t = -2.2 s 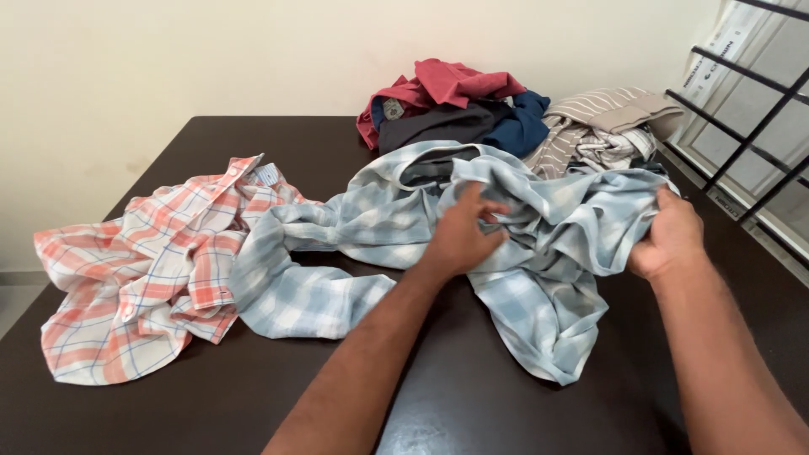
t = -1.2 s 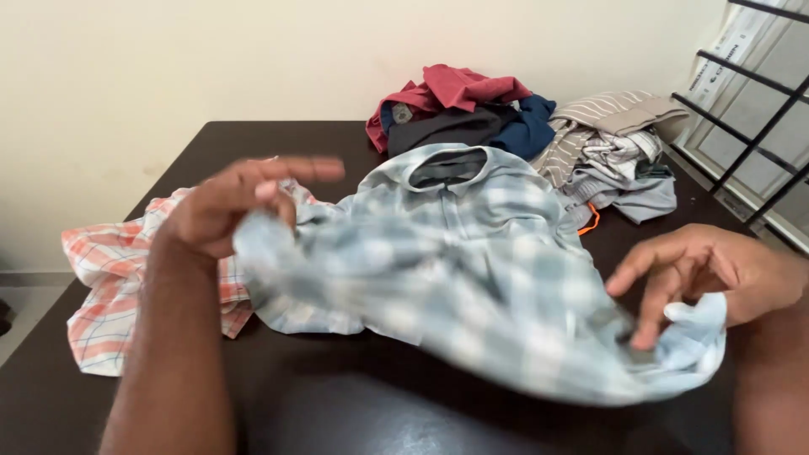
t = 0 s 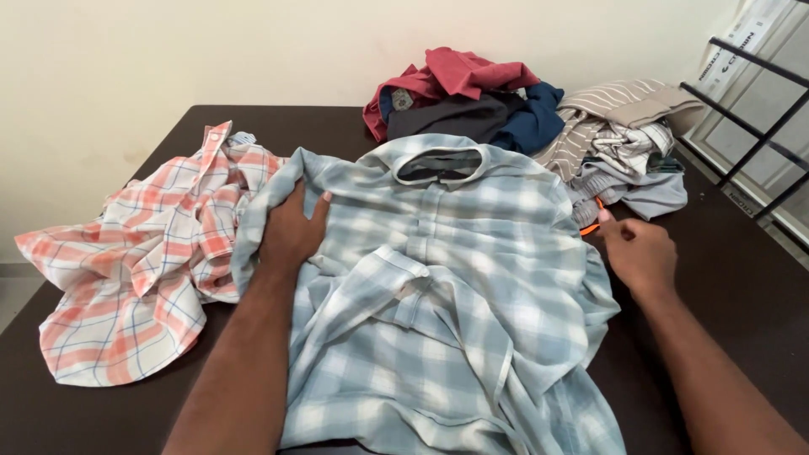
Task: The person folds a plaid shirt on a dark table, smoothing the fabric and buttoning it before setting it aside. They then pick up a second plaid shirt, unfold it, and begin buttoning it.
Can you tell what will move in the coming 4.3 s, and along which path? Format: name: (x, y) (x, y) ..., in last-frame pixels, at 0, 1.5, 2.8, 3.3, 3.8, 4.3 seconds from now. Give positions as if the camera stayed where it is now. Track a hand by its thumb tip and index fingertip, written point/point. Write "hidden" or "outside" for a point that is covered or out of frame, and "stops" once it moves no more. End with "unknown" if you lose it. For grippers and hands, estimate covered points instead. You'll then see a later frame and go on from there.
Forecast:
blue and white plaid shirt: (436, 297) (448, 294) (444, 292) (458, 268) (460, 253) (463, 252)
left hand: (330, 195)/(297, 171) (318, 245)/(329, 206) (319, 235)/(316, 195) (387, 199)/(353, 157) (391, 171)/(362, 136) (390, 175)/(387, 171)
right hand: (598, 219)/(603, 239) (609, 265)/(633, 282) (538, 238)/(583, 214) (523, 200)/(548, 177) (515, 188)/(529, 169) (545, 189)/(554, 192)

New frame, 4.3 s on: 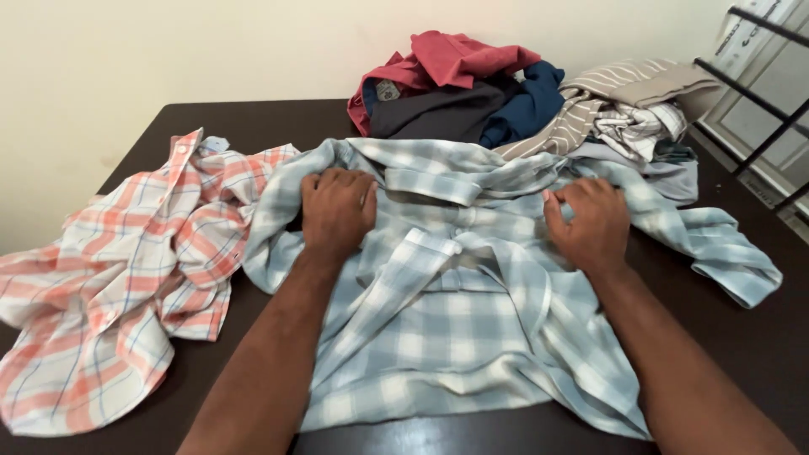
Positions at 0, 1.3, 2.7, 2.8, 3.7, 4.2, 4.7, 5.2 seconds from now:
blue and white plaid shirt: (455, 268) (452, 315) (461, 323) (460, 324) (461, 318) (456, 305) stops
left hand: (374, 187)/(370, 181) (425, 328)/(393, 275) (409, 425)/(432, 354) (416, 441)/(423, 393) (470, 373)/(454, 359) (454, 343)/(444, 342) (449, 349)/(442, 345) (449, 353)/(441, 345)
right hand: (544, 198)/(553, 201) (526, 317)/(555, 326) (469, 390)/(472, 380) (469, 388)/(474, 380) (471, 347)/(470, 351) (456, 338)/(455, 338) (454, 347)/(459, 336) (462, 342)/(462, 338)

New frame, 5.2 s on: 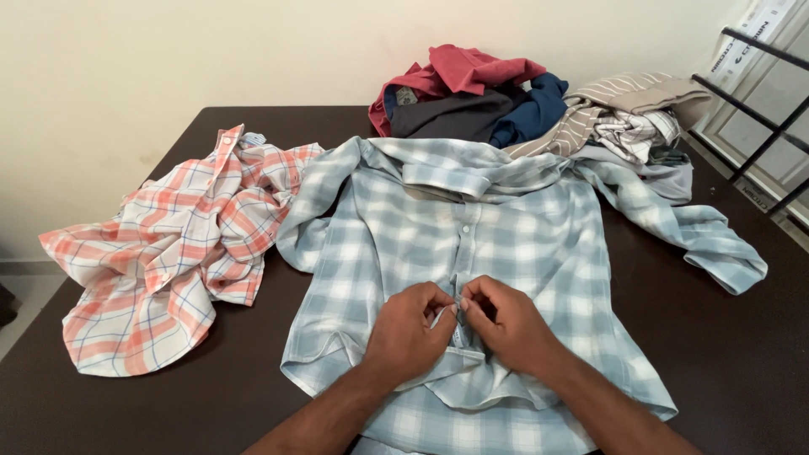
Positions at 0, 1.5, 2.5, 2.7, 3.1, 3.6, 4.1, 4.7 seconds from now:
left hand: (452, 312)/(445, 308) (452, 300)/(448, 294) (447, 306)/(447, 286) (445, 302)/(444, 293) (450, 297)/(452, 288) (448, 298)/(456, 291) (447, 297)/(449, 293) (445, 300)/(450, 297)
right hand: (464, 305)/(465, 304) (482, 281)/(478, 291) (478, 326)/(473, 334) (470, 310)/(468, 317) (457, 300)/(458, 288) (464, 300)/(463, 286) (464, 296)/(482, 285) (469, 296)/(483, 283)

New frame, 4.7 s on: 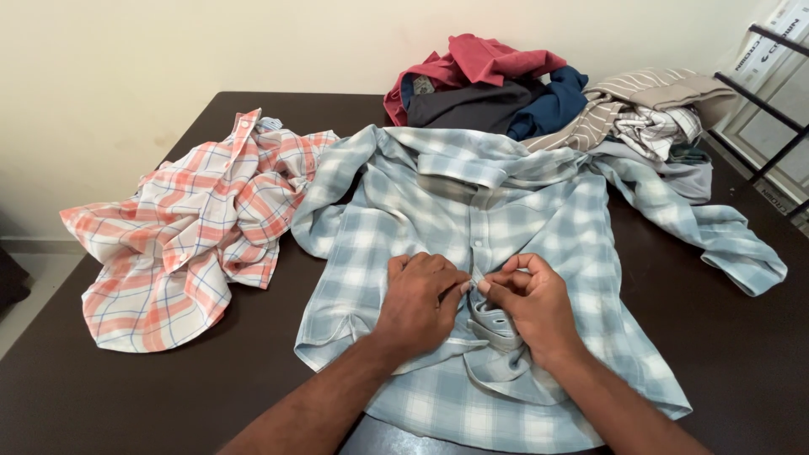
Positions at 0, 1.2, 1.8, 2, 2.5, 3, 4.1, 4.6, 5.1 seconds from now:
left hand: (463, 289)/(467, 286) (472, 293)/(466, 287) (471, 277)/(460, 271) (459, 275)/(453, 270) (469, 306)/(465, 301) (449, 305)/(457, 304) (481, 291)/(465, 274) (472, 291)/(466, 282) (469, 292)/(465, 290)
right hand: (485, 285)/(500, 273) (486, 283)/(483, 282) (518, 261)/(511, 261) (543, 252)/(536, 250) (481, 282)/(491, 259) (485, 289)/(490, 281) (495, 278)/(489, 279) (482, 288)/(482, 271) (480, 291)/(485, 280)

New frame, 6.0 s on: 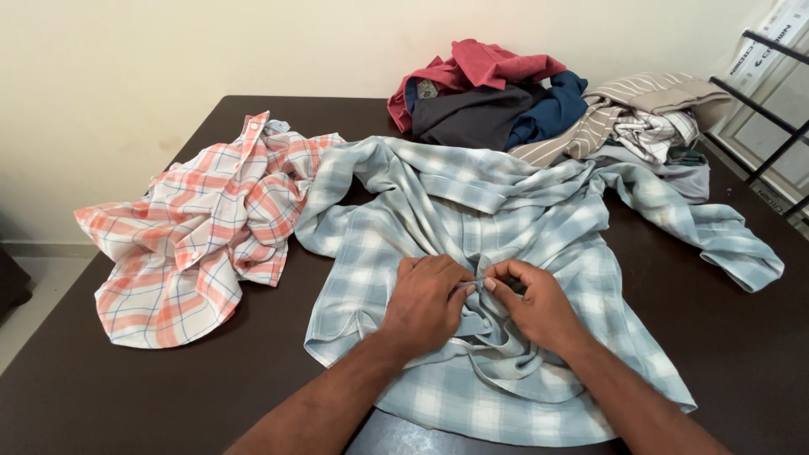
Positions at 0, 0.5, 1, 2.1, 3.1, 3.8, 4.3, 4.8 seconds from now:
left hand: (471, 289)/(469, 287) (469, 289)/(471, 284) (481, 297)/(468, 288) (464, 281)/(461, 277) (448, 279)/(455, 266) (463, 284)/(462, 278) (463, 278)/(465, 276) (473, 298)/(464, 282)
right hand: (486, 285)/(482, 283) (488, 287)/(484, 284) (483, 291)/(481, 293) (505, 263)/(506, 272) (476, 272)/(479, 265) (476, 288)/(477, 279) (483, 282)/(483, 282) (483, 285)/(479, 283)

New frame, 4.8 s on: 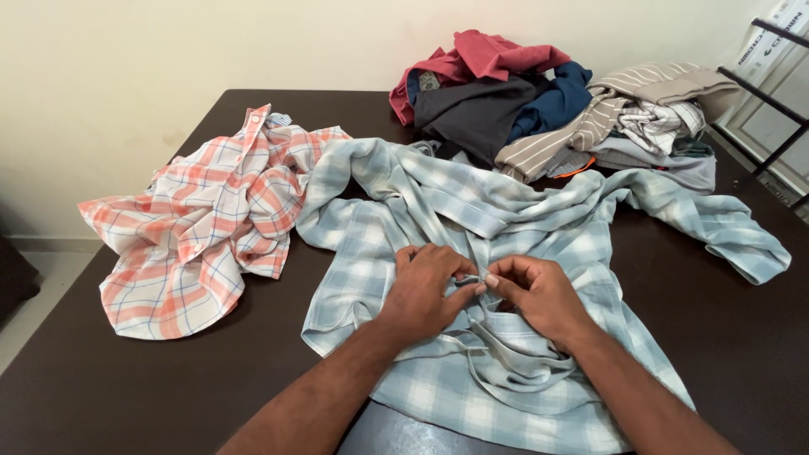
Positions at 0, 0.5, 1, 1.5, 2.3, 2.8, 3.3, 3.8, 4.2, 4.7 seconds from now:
left hand: (480, 294)/(471, 277) (477, 291)/(472, 280) (477, 287)/(475, 278) (471, 277)/(470, 279) (478, 293)/(473, 278) (480, 286)/(473, 272) (480, 276)/(476, 270) (468, 258)/(462, 241) (469, 259)/(461, 246) (471, 273)/(464, 253)
right hand: (489, 280)/(485, 278) (489, 280)/(484, 282) (492, 277)/(487, 279) (489, 286)/(485, 280) (488, 286)/(485, 279) (491, 273)/(486, 273) (507, 255)/(498, 257) (525, 241)/(515, 247) (497, 284)/(504, 267) (509, 270)/(509, 254)

